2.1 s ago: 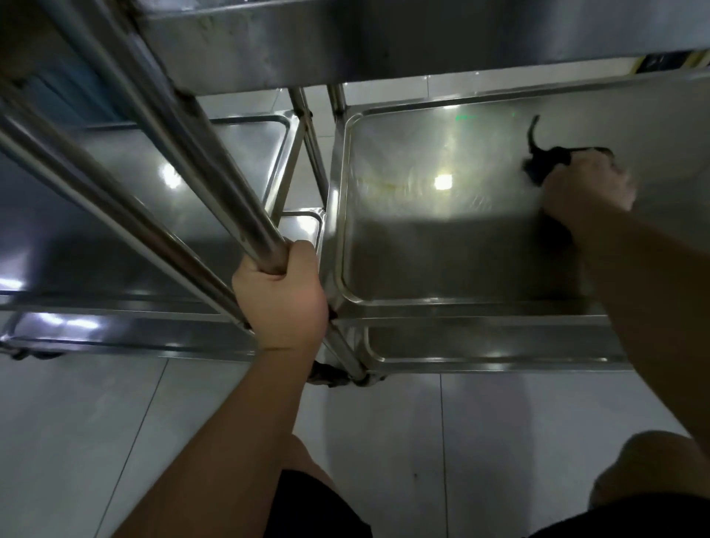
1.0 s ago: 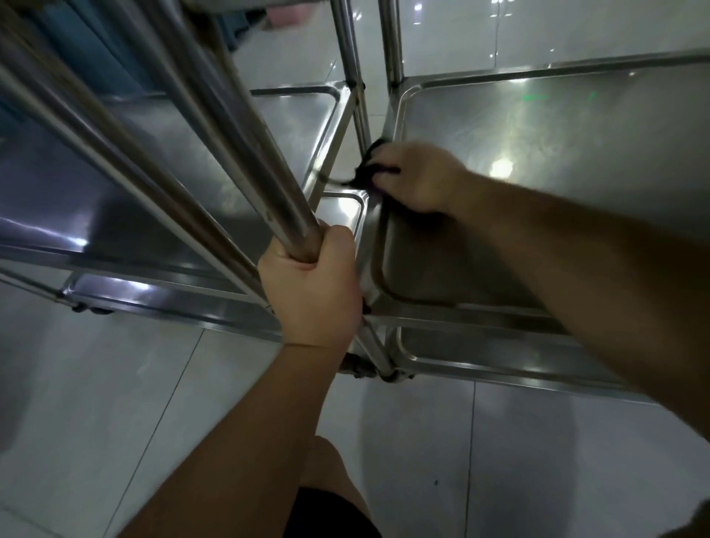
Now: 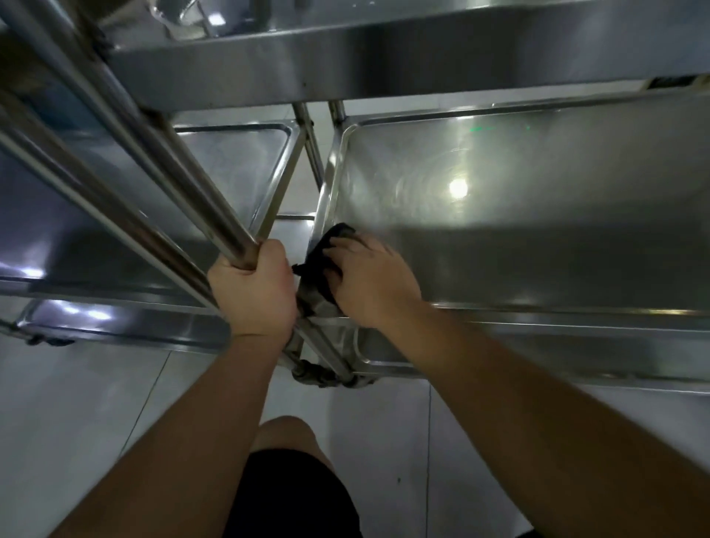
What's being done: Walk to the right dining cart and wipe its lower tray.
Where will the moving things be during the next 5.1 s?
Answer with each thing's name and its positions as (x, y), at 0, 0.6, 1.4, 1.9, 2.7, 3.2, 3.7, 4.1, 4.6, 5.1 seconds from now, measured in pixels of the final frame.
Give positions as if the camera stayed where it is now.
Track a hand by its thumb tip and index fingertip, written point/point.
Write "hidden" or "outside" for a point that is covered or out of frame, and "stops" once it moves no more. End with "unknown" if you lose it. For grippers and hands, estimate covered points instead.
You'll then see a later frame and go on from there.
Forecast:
dark purple cleaning cloth: (326, 261) (473, 255) (697, 246) (596, 266) (643, 241) outside (557, 202) outside (419, 199) (588, 171)
left hand: (274, 247)/(276, 274) (280, 253)/(272, 256) (548, 273)/(523, 248) (537, 286)/(513, 253) (552, 289)/(518, 250) (557, 286)/(516, 247) (558, 287)/(518, 251) (553, 285)/(514, 246) stops
right hand: (329, 268)/(325, 249) (468, 261)/(468, 248) (705, 253)/(696, 231) (610, 281)/(591, 253) (653, 254)/(630, 228) outside (564, 217)/(543, 204) outside (428, 206)/(412, 201) (596, 172)/(581, 168)

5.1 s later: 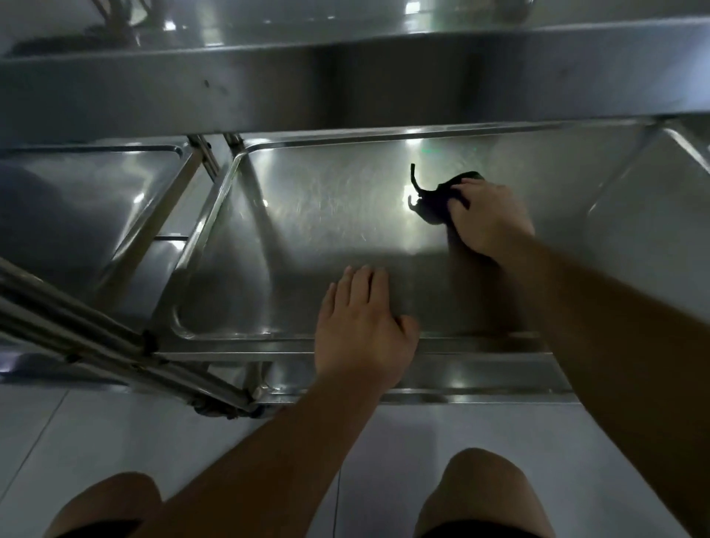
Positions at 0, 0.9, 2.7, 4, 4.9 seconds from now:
dark purple cleaning cloth: (449, 197) (546, 288) (337, 449) (405, 347) (387, 303)
left hand: (400, 313)/(376, 272) (396, 315)/(363, 269) (271, 431)/(274, 405) (235, 379)/(227, 389) (235, 380)/(228, 385)
right hand: (452, 200)/(446, 194) (538, 291)/(552, 277) (345, 462)/(349, 456) (398, 354)/(415, 342) (382, 310)/(400, 303)

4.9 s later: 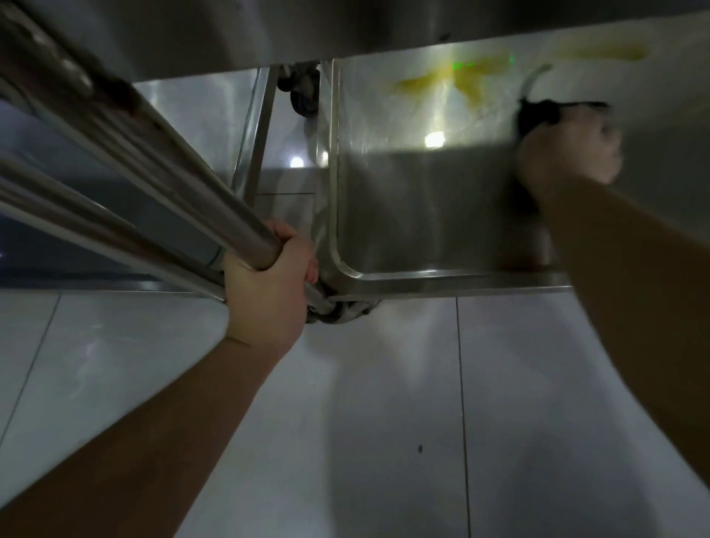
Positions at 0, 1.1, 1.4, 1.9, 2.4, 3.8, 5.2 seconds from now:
dark purple cleaning cloth: (549, 119) (330, 242) (476, 230) (491, 227) outside (656, 154) outside
left hand: (304, 249)/(296, 257) (306, 251)/(304, 265) (299, 242)/(304, 255) (394, 366)/(382, 363) (547, 279)/(532, 261) (640, 240)/(593, 196) (660, 240)/(606, 190)
right hand: (546, 127)/(569, 119) (324, 266)/(308, 242) (483, 242)/(465, 215) (493, 241)/(474, 213) outside (670, 173)/(641, 144) outside

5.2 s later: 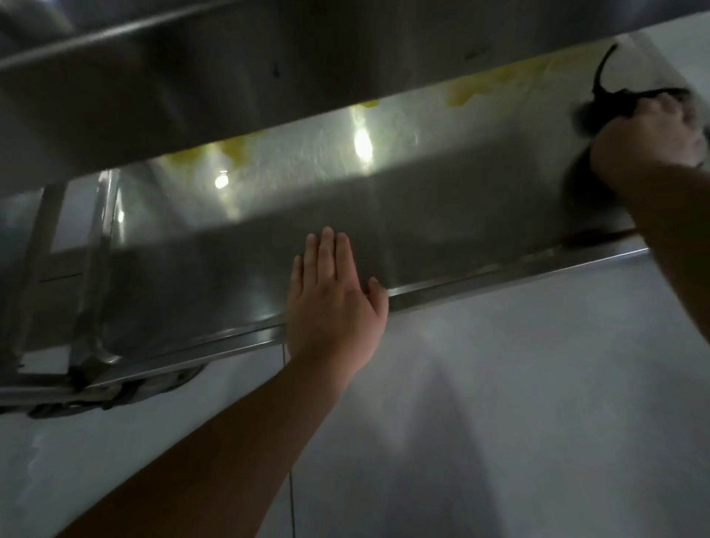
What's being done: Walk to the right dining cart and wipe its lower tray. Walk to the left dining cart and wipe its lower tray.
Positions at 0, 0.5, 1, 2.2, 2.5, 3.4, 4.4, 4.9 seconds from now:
dark purple cleaning cloth: (623, 111) (248, 200) (250, 182) (294, 267) (410, 219) (629, 195) hidden hidden
left hand: (369, 275)/(337, 232) (241, 305)/(224, 272) (155, 323)/(125, 292) stops
right hand: (605, 130)/(630, 119) (251, 220)/(245, 197) (225, 195)/(265, 174) (301, 279)/(284, 256) (408, 234)/(416, 205) (623, 195)/(646, 198) unknown

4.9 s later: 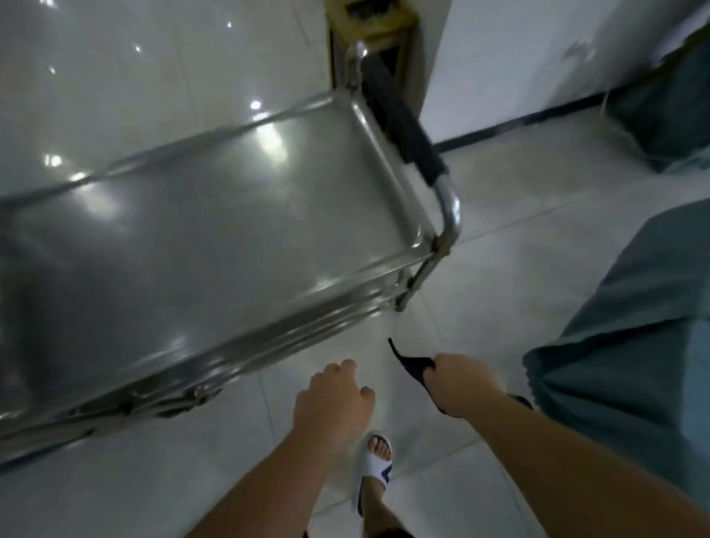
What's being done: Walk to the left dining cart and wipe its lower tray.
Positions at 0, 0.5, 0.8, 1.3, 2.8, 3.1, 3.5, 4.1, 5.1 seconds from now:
dark purple cleaning cloth: (423, 371) (588, 240) (639, 175) (609, 64) outside outside (171, 16) (173, 79) (279, 152)
left hand: (365, 383)/(354, 363) (556, 247)/(537, 233) (592, 156)/(572, 150) (574, 44)/(546, 50) outside/(288, 15) (236, 30)/(230, 56) (209, 53)/(213, 74) (236, 44)/(251, 67) (320, 127)/(329, 137)
right hand: (444, 378)/(406, 352) (625, 257)/(586, 232) (675, 196)/(626, 145) (644, 58)/(611, 57) outside outside (162, 7)/(175, 9) (160, 74)/(161, 80) (276, 154)/(269, 149)

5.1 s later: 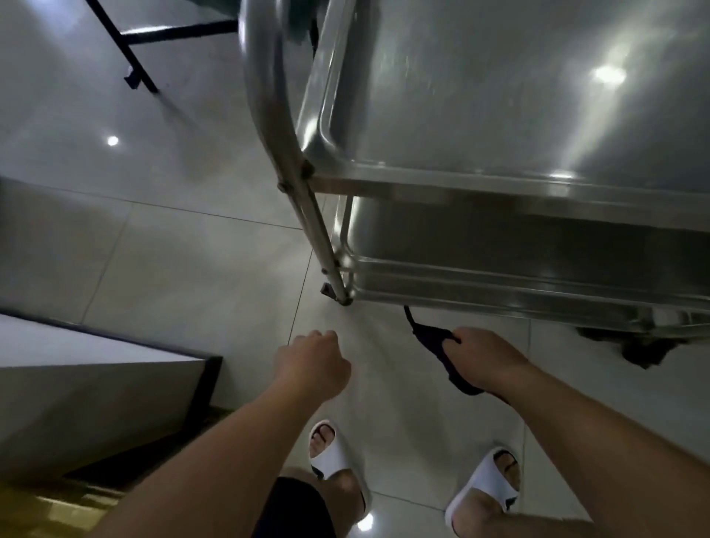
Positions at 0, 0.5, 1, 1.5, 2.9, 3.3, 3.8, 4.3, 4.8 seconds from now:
dark purple cleaning cloth: (442, 347) (404, 303) (365, 277) (351, 268) (400, 210) (346, 274) (346, 252) (407, 282) (407, 282)
left hand: (338, 358)/(331, 345) (358, 323)/(357, 311) (358, 311)/(357, 301) (352, 284)/(341, 276) (347, 281)/(345, 286) (346, 280)/(347, 287) (345, 280)/(345, 287) (345, 280)/(349, 288) (349, 291)/(333, 286)
right hand: (450, 340)/(456, 365) (409, 297)/(414, 309) (370, 273)/(374, 277) (348, 281)/(341, 269) (401, 213)/(407, 205) (348, 284)/(335, 277) (347, 256)/(339, 248) (407, 291)/(406, 278) (407, 292)/(404, 279)

